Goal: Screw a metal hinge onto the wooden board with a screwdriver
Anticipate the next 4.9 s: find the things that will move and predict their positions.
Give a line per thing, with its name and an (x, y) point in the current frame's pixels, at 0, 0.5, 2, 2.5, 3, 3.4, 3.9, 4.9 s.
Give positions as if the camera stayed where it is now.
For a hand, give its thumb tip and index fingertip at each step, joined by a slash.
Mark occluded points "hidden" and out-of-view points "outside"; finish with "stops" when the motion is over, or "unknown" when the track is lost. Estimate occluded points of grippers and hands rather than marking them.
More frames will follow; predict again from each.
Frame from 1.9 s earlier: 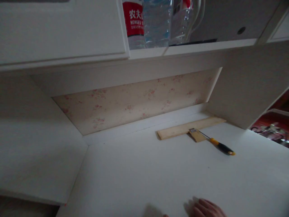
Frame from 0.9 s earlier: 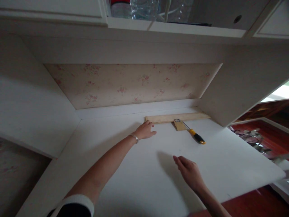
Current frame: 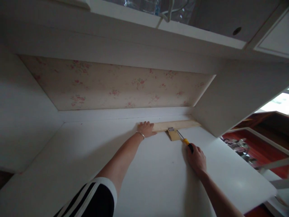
yellow and black screwdriver: (186, 142) hidden (153, 176) (145, 164) (138, 167) (131, 165) (126, 174) (124, 168)
wooden board with hinged block: (172, 126) (158, 132) (132, 170) (132, 172) (132, 171) (131, 169) (131, 170) (131, 171)
left hand: (157, 134)/(153, 126) (137, 149)/(136, 136) (110, 185)/(112, 178) (120, 192)/(122, 189) (125, 198)/(125, 193) (124, 197)/(124, 188) (123, 198)/(124, 188) (122, 201)/(123, 191)

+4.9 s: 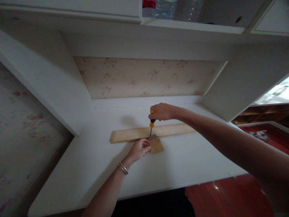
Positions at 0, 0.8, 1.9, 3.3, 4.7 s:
left hand: (150, 147)/(149, 144) (151, 147)/(147, 137) stops
right hand: (150, 117)/(155, 118) (149, 119)/(148, 118) (152, 122)/(149, 119) (148, 118)/(143, 115) (146, 119)/(150, 115)

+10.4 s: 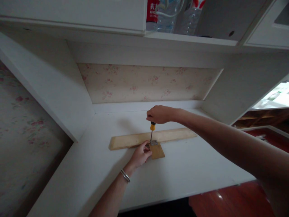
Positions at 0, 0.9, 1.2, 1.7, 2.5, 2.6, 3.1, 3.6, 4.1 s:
right hand: (148, 120)/(150, 120) (152, 124)/(150, 120) (152, 122)/(147, 120) (149, 120)/(146, 115) (149, 119)/(150, 116) (150, 119)/(149, 117) (149, 120)/(146, 117) stops

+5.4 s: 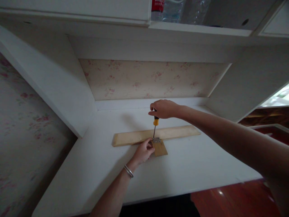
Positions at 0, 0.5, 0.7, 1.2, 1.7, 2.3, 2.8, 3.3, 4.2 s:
right hand: (151, 114)/(152, 112) (152, 115)/(149, 112) (151, 116)/(154, 115) (151, 116)/(159, 115) (153, 115)/(157, 113) (151, 116)/(157, 114) (150, 117)/(155, 114) (155, 119)/(153, 115) (151, 116)/(153, 115)

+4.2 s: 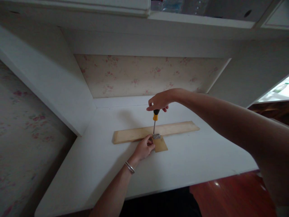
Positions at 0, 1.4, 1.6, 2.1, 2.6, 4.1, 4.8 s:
yellow and black screwdriver: (155, 118) (154, 117) (154, 118) (155, 119) (156, 120) (185, 121) (181, 124)
left hand: (155, 145)/(154, 136) (155, 145)/(154, 136) (155, 145)/(154, 136) (155, 145)/(154, 137) (155, 145)/(154, 137) (157, 135)/(158, 137) unknown
right hand: (152, 113)/(153, 111) (149, 113)/(152, 110) (155, 115)/(151, 112) (150, 114)/(149, 110) (151, 114)/(150, 111) (192, 117)/(189, 115) (187, 119)/(184, 117)

